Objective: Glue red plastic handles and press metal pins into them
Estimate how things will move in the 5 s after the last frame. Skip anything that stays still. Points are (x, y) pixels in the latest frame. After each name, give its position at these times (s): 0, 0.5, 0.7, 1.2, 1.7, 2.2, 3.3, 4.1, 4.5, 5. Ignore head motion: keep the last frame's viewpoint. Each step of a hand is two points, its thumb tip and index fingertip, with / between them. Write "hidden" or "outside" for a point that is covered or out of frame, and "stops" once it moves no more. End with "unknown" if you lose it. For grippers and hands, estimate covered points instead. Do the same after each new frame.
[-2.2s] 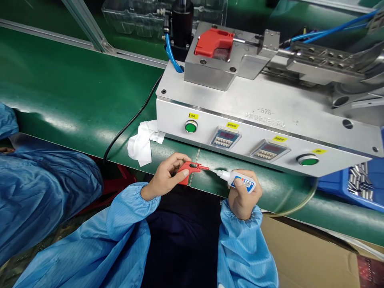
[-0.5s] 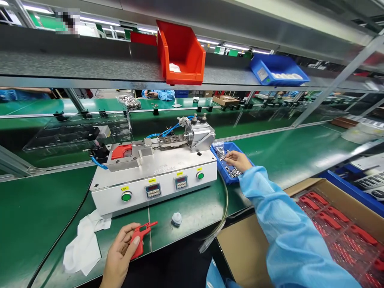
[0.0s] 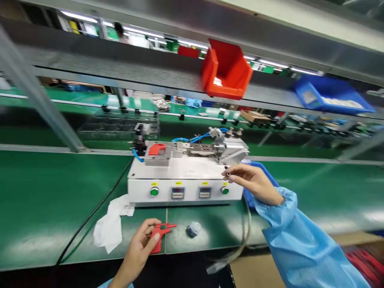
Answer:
red plastic handle: (158, 234) (162, 228) (161, 227) (161, 229) (162, 229) (162, 229) (157, 225) (150, 212) (161, 142) (159, 144)
red plastic handle: (157, 149) (157, 149) (157, 149) (157, 149) (157, 149) (157, 149) (155, 133) (185, 165) stops
small tubular metal pin: (227, 175) (170, 141) (168, 140) (170, 140) (169, 141) (168, 142) hidden (198, 165) stops
left hand: (159, 229)/(159, 223) (161, 226)/(164, 220) (161, 226)/(164, 220) (161, 227)/(164, 220) (161, 226)/(163, 220) (161, 226)/(163, 220) (160, 227)/(161, 217) (151, 211)/(153, 203) (154, 143)/(155, 138) (156, 155)/(155, 159)
right hand: (228, 175)/(225, 172) (173, 138)/(170, 137) (171, 137)/(168, 136) (173, 141)/(174, 142) (173, 139)/(170, 140) (168, 141)/(165, 143) (163, 132)/(159, 132) (195, 167)/(191, 163) (217, 216)/(212, 216) (226, 204)/(223, 197)

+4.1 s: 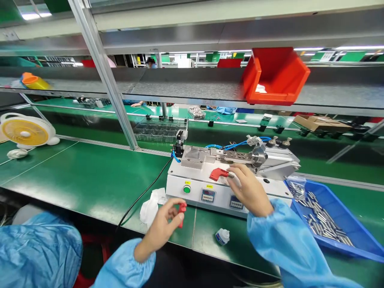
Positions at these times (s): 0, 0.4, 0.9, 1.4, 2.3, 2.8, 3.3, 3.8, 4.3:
red plastic handle: (182, 210) (195, 149) (193, 151) (188, 153) stops
red plastic handle: (218, 174) (218, 174) (218, 174) (218, 174) (223, 176) (188, 201) (155, 204) (151, 201) (127, 185)
small tubular metal pin: (231, 175) (232, 177) (232, 177) (232, 177) (231, 178) (188, 189) (154, 192) (147, 189) hidden
left hand: (183, 209)/(185, 202) (190, 150)/(191, 146) (191, 161)/(190, 164) (183, 190)/(187, 191) (220, 180)/(222, 169) (185, 195)/(192, 191) (153, 196)/(160, 193) (152, 198)/(153, 192) (124, 186)/(126, 183)
right hand: (228, 177)/(224, 172) (251, 234)/(245, 232) (264, 224)/(260, 216) (262, 205)/(261, 204) (241, 223)/(244, 234) (240, 222)/(242, 231) (235, 220)/(240, 226) stops

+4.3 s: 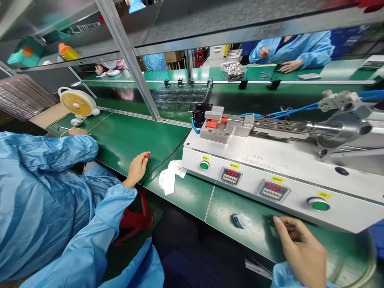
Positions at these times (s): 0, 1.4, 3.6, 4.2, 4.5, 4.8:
red plastic handle: (147, 155) hidden (145, 137) stops
red plastic handle: hidden hidden outside (193, 204) (196, 205) (198, 197)
white glue bottle with blue label: (241, 221) (241, 221) (241, 221) (241, 221) (239, 223) (248, 222)
right hand: (273, 214)/(277, 222) (288, 231)/(271, 234) outside (241, 238)/(249, 230) (234, 221)/(235, 215) (241, 221)/(240, 212)

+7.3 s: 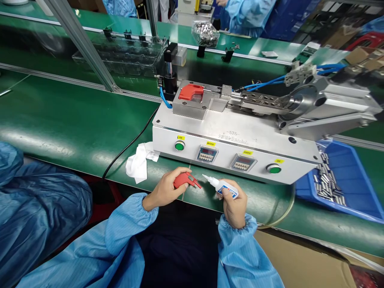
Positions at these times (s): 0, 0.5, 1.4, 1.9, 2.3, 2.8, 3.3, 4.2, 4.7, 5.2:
red plastic handle: (184, 179) (184, 179) (184, 179) (183, 176) (178, 172) (181, 175) (182, 174) (182, 174) (182, 174) (179, 181)
white glue bottle with blue label: (224, 188) (224, 188) (224, 187) (228, 186) (230, 187) (218, 184) (220, 189) (219, 189) (229, 191) (234, 198)
left hand: (185, 183)/(191, 173) (185, 183)/(191, 172) (185, 183)/(191, 172) (185, 177)/(186, 168) (182, 174)/(181, 164) (183, 178)/(186, 167) (182, 176)/(184, 166) (182, 177)/(184, 165) (183, 178)/(183, 167) (183, 178)/(179, 173)
right hand: (221, 184)/(216, 182) (222, 184)/(216, 182) (221, 184)/(216, 182) (228, 184)/(221, 179) (228, 183)/(223, 180) (216, 177)/(212, 178) (215, 182)/(214, 182) (214, 182)/(213, 183) (223, 189)/(223, 185) (244, 205)/(248, 191)

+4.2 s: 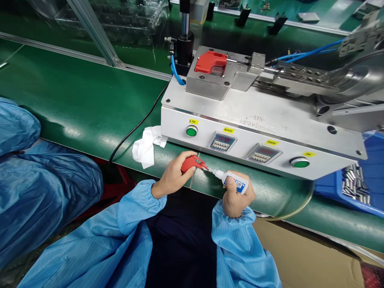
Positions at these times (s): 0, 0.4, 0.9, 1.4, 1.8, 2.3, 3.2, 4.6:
red plastic handle: (192, 163) (192, 163) (190, 171) (192, 173) (192, 171) (194, 166) stops
white glue bottle with blue label: (234, 182) (245, 185) (252, 192) stops
small tubular metal pin: hidden hidden hidden hidden outside (340, 103) (240, 58) hidden
left hand: (192, 166)/(195, 154) (193, 167)/(194, 156) (194, 167)/(188, 162) (197, 168)/(191, 162) (196, 166)/(190, 161) (197, 160)/(195, 159) (197, 161)/(197, 161) (202, 163)/(198, 157)
right hand: (228, 174)/(226, 174) (238, 182)/(237, 177) (260, 199)/(266, 185) unknown

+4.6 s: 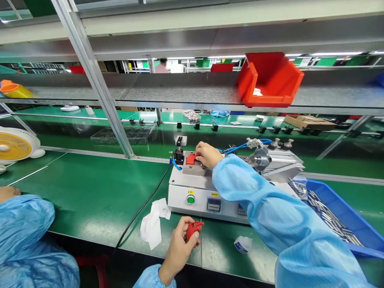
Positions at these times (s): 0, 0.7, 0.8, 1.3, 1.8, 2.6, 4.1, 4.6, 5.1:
red plastic handle: (191, 158) (199, 125) (202, 142) (223, 182) stops
red plastic handle: (193, 230) (195, 229) (195, 230) (195, 155) (194, 158) (188, 162) stops
left hand: (198, 228)/(194, 224) (197, 232)/(197, 225) (196, 233)/(197, 226) (191, 157)/(192, 155) (193, 168)/(192, 169) (193, 198)/(193, 200) unknown
right hand: (196, 155)/(195, 157) (201, 125)/(200, 124) (208, 141)/(208, 141) (238, 186)/(234, 183) (273, 210)/(267, 204) (269, 221)/(271, 225) unknown

